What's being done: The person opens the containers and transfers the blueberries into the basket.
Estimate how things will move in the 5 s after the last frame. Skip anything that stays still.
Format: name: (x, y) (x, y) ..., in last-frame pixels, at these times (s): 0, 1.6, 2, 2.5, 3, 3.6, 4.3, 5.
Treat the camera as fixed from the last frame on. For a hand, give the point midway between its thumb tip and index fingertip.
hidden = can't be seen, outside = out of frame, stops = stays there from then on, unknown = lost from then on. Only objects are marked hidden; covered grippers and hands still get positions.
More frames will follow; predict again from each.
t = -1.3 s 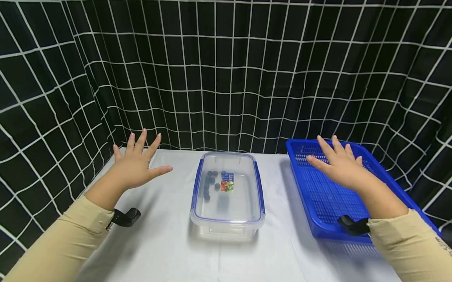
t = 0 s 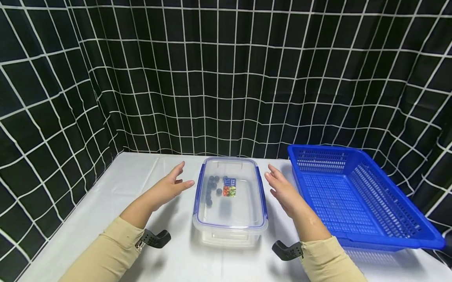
left hand: (202, 169) (213, 183) stops
right hand: (274, 166) (267, 180) stops

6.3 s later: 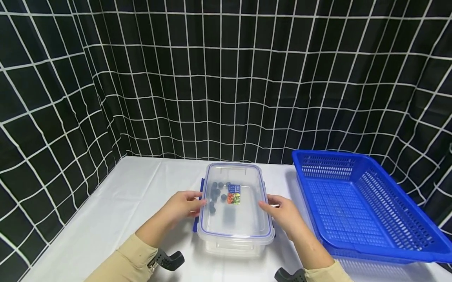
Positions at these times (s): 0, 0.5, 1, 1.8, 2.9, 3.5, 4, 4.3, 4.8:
clear plastic lid with blue rim and label: (234, 199) (234, 198) (234, 198) (237, 197) (237, 189) (219, 176) (191, 172) (170, 174) (144, 184)
left hand: (218, 194) (217, 199) (217, 196) (220, 193) (219, 188) (203, 179) (177, 178) (155, 179) (134, 189)
right hand: (268, 194) (270, 194) (274, 190) (273, 192) (274, 188) (261, 181) (235, 178) (214, 182) (188, 190)

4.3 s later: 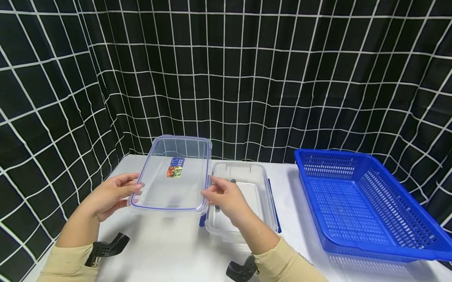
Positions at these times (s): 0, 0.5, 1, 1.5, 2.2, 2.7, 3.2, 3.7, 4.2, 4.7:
clear plastic lid with blue rim and label: (174, 172) (149, 181) (147, 198) (155, 201) stops
left hand: (159, 177) (138, 187) (139, 201) (146, 203) (140, 200) (150, 180) (181, 165) (206, 184) (218, 197) (221, 197)
right hand: (217, 181) (191, 188) (185, 206) (187, 211) (189, 204) (200, 178) (248, 160) (273, 169) (273, 172) (271, 174)

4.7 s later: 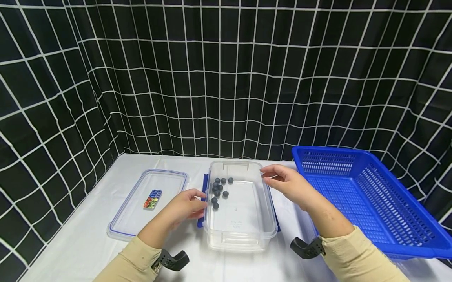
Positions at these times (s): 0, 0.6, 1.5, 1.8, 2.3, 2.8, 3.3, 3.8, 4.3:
right hand: (269, 173) (263, 168) (243, 159) (237, 162) (232, 166) (231, 178) (233, 186) (235, 189) (237, 192)

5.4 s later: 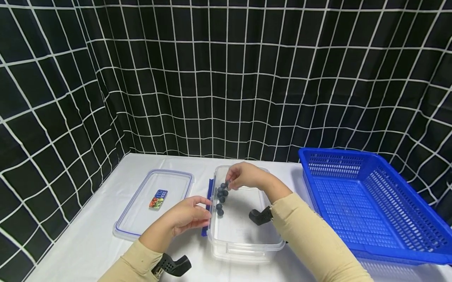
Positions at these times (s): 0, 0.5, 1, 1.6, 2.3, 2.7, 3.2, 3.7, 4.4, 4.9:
blueberry: (227, 183) (252, 163) (314, 157) (333, 171) (319, 188) hidden hidden hidden hidden hidden
right hand: (239, 181) (261, 163) (316, 157) (333, 170) (340, 167) (324, 156) (288, 152) (255, 164) (235, 184) (234, 191)

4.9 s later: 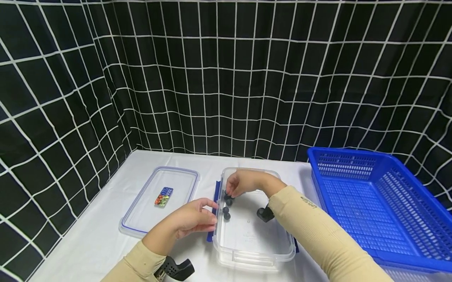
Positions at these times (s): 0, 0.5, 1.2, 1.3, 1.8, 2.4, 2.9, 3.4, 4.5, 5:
blueberry: (229, 203) (229, 203) (226, 204) (225, 204) (225, 201) (224, 199) (227, 194) (242, 174) (332, 157) (350, 168)
right hand: (240, 191) (242, 194) (238, 199) (238, 200) (238, 197) (236, 194) (238, 190) (252, 172) (332, 156) (349, 167)

